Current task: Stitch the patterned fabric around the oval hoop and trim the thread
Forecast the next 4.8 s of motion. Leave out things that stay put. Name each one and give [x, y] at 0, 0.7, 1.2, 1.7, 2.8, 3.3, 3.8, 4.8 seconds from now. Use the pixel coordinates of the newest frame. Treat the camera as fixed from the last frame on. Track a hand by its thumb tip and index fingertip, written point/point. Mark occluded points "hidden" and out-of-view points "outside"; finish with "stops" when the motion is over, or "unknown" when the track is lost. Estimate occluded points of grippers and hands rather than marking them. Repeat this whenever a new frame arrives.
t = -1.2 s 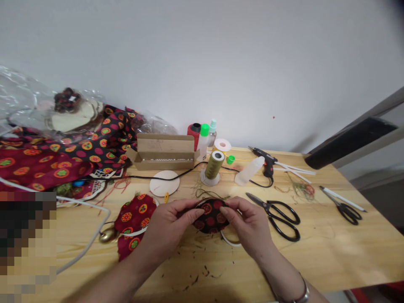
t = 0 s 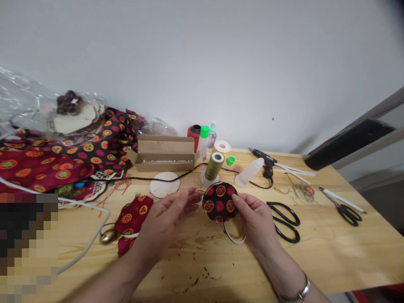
black patterned fabric disc: [220, 202] [206, 201] [196, 190] [193, 188] [207, 205] [206, 204] stops
white hoop ring: [235, 229] [235, 229] [213, 218] [243, 220] stops
left hand: [189, 192]/[198, 190] [202, 203]/[206, 194] [192, 195]/[193, 191] [188, 193]/[187, 188] [202, 208]/[206, 197] [201, 206]/[204, 198] [200, 204]/[201, 197] [201, 204]/[201, 196]
right hand: [234, 197]/[230, 198] [245, 189]/[230, 193] [209, 245]/[215, 243] [238, 235]/[240, 239] [217, 203]/[218, 211] [214, 210]/[214, 216] [284, 168]/[280, 176] [248, 176]/[246, 171]

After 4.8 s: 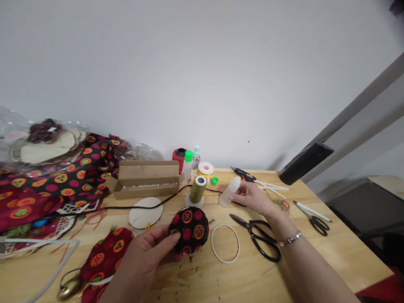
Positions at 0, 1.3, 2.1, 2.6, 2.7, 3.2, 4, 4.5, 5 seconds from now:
black patterned fabric disc: [189, 231] [188, 229] [188, 230] [188, 230] [188, 231] [196, 254] [192, 243] [191, 250] [186, 250]
translucent plastic bottle: [230, 192] [219, 169] stops
black hot glue gun: [245, 176] [251, 183] [263, 169] [253, 166] [253, 165] [257, 160] [254, 161] [253, 166] [251, 173]
left hand: [184, 232]/[186, 222] [181, 231]/[185, 222] [181, 232]/[185, 223] [182, 231]/[186, 222] [184, 232]/[187, 224] [195, 251]/[199, 244] [189, 238]/[192, 235] [190, 245]/[194, 237] [177, 243]/[182, 230]
right hand: [230, 197]/[229, 192] [252, 177]/[257, 189] [256, 178]/[258, 183] [250, 188]/[256, 171] [251, 187]/[256, 171] [253, 187]/[259, 169] [244, 179]/[248, 167] [246, 180]/[249, 171] [243, 190]/[244, 179]

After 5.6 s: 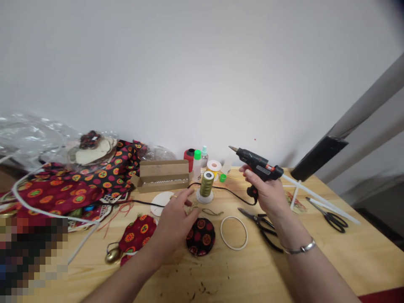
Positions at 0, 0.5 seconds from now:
black hot glue gun: [258, 165] [269, 165]
left hand: [198, 206]/[194, 192] [208, 189]/[206, 186]
right hand: [246, 171]/[245, 169] [257, 169]/[254, 168]

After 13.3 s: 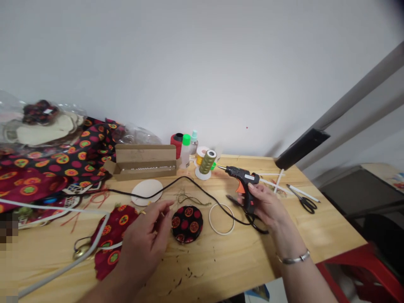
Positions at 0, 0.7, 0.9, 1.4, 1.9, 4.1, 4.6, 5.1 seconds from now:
length of olive thread: [191, 199] [191, 199] [191, 199] [187, 199] [195, 186] [177, 222] [189, 202] [192, 199]
left hand: [170, 216]/[172, 205] [172, 215]/[176, 204] [165, 209]/[169, 199] [169, 206]/[170, 199] [173, 206]/[176, 196] unknown
right hand: [247, 186]/[245, 189] [244, 172]/[244, 172] [225, 184]/[222, 186] [200, 200]/[199, 203] [196, 193]/[196, 197] [199, 200]/[199, 205] [193, 200]/[195, 205] [197, 191]/[201, 198]

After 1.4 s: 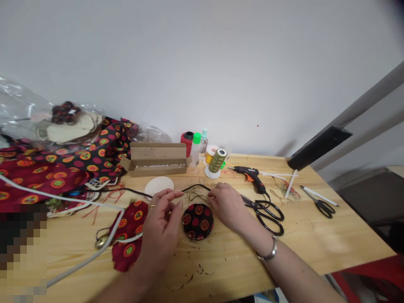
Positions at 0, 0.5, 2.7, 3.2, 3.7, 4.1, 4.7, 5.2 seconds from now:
length of olive thread: [198, 196] [208, 183] [192, 218] [202, 199] [205, 196] [204, 195] [205, 201] [202, 193]
right hand: [210, 198]/[209, 201] [207, 190]/[207, 194] [211, 197]/[210, 202] [204, 197]/[207, 202] [208, 189]/[212, 195] [215, 183]/[205, 190] [206, 191]/[214, 202] [200, 195]/[199, 204]

